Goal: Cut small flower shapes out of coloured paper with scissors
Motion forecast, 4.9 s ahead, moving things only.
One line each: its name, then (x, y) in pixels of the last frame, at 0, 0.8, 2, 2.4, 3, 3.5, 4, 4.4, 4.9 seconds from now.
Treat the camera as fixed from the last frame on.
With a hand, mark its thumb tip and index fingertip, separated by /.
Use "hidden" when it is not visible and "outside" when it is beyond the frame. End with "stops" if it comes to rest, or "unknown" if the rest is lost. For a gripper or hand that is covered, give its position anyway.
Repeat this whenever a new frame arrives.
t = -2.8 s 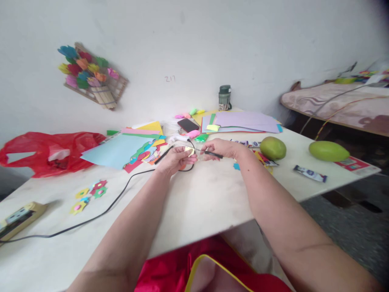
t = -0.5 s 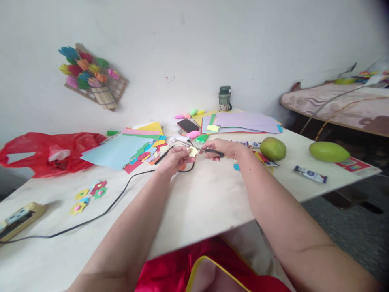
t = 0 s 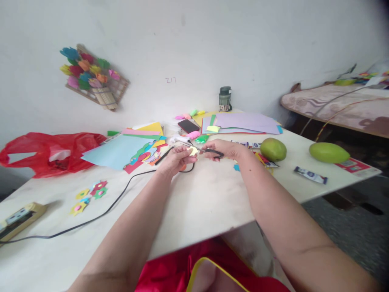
black-handled scissors: (205, 151) (205, 151) (205, 150) (206, 150) (209, 146) (203, 141) (202, 141) (204, 138) (206, 137)
left hand: (192, 151)/(190, 152) (193, 151)/(190, 151) (192, 151)/(189, 152) (192, 151)/(190, 152) (194, 152)/(191, 151) (199, 158)/(196, 151) (196, 155)/(192, 155) (195, 154)/(191, 154) (195, 150)/(196, 149)
right hand: (203, 158)/(201, 156) (202, 158)/(201, 157) (202, 157)/(201, 156) (203, 158)/(202, 156) (204, 155)/(208, 152) (200, 152)/(199, 144) (198, 151)/(196, 142) (202, 150)/(201, 141) (201, 146)/(203, 140)

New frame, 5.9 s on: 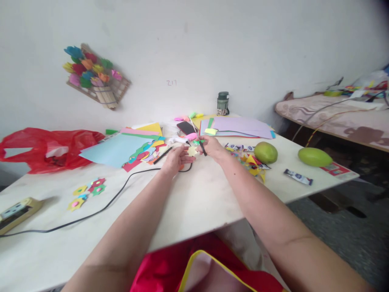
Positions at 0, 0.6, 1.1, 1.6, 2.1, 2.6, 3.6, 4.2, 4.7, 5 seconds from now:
black-handled scissors: (199, 140) (201, 139) (197, 141) (200, 150) (200, 153) stops
left hand: (187, 144)/(189, 148) (189, 151)/(190, 151) (190, 151)/(190, 151) (190, 152)/(185, 153) (189, 152)/(186, 154) stops
right hand: (196, 149)/(195, 141) (195, 146)/(196, 142) (194, 151)/(192, 142) (198, 157)/(201, 157) (199, 159)/(204, 160) (198, 160)/(200, 160) stops

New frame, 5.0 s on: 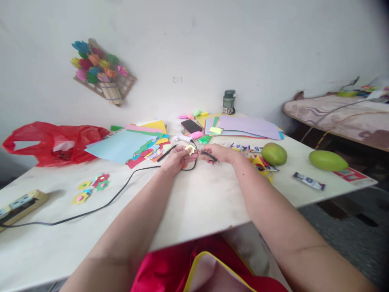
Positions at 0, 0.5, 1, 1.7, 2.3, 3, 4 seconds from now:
black-handled scissors: (203, 152) (203, 152) (204, 150) (207, 147) (204, 142) (207, 139) (202, 142)

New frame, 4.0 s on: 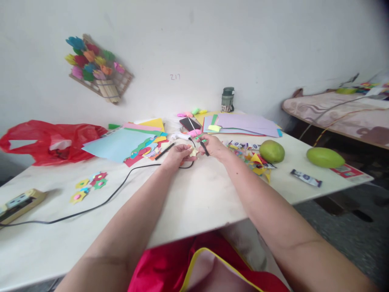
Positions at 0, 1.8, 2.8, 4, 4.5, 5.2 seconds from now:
black-handled scissors: (199, 140) (200, 139) (198, 139) (200, 152) stops
small pale yellow paper flower: (193, 152) (191, 150) (190, 148) (183, 147) stops
left hand: (195, 149)/(191, 151) (193, 151)/(189, 152) (193, 149)/(189, 150) (185, 149)/(184, 148) stops
right hand: (198, 151)/(195, 142) (195, 148)/(196, 141) (196, 149)/(193, 140) (192, 157)/(201, 158) stops

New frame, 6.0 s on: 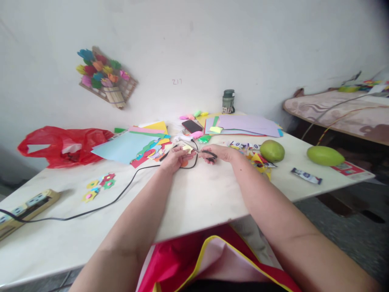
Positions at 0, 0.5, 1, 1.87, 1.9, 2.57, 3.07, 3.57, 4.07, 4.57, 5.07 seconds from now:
black-handled scissors: (202, 151) (202, 151) (202, 149) (201, 141) (201, 141) (200, 140) (203, 142) (201, 149) stops
small pale yellow paper flower: (187, 149) (188, 149) (189, 151) (194, 153) (194, 153) (194, 150) (191, 146) stops
left hand: (189, 151)/(187, 150) (189, 151)/(188, 150) (191, 152)/(188, 152) (197, 157)/(193, 156) (197, 158)/(193, 156) (196, 152)/(190, 153) (191, 149)/(186, 149) (188, 146)/(184, 148) stops
right hand: (197, 157)/(204, 159) (196, 156)/(202, 158) (199, 153)/(204, 157) (197, 154)/(197, 144) (197, 154)/(197, 144) (198, 151)/(197, 144) (196, 149)/(200, 147) (196, 154)/(203, 156) stops

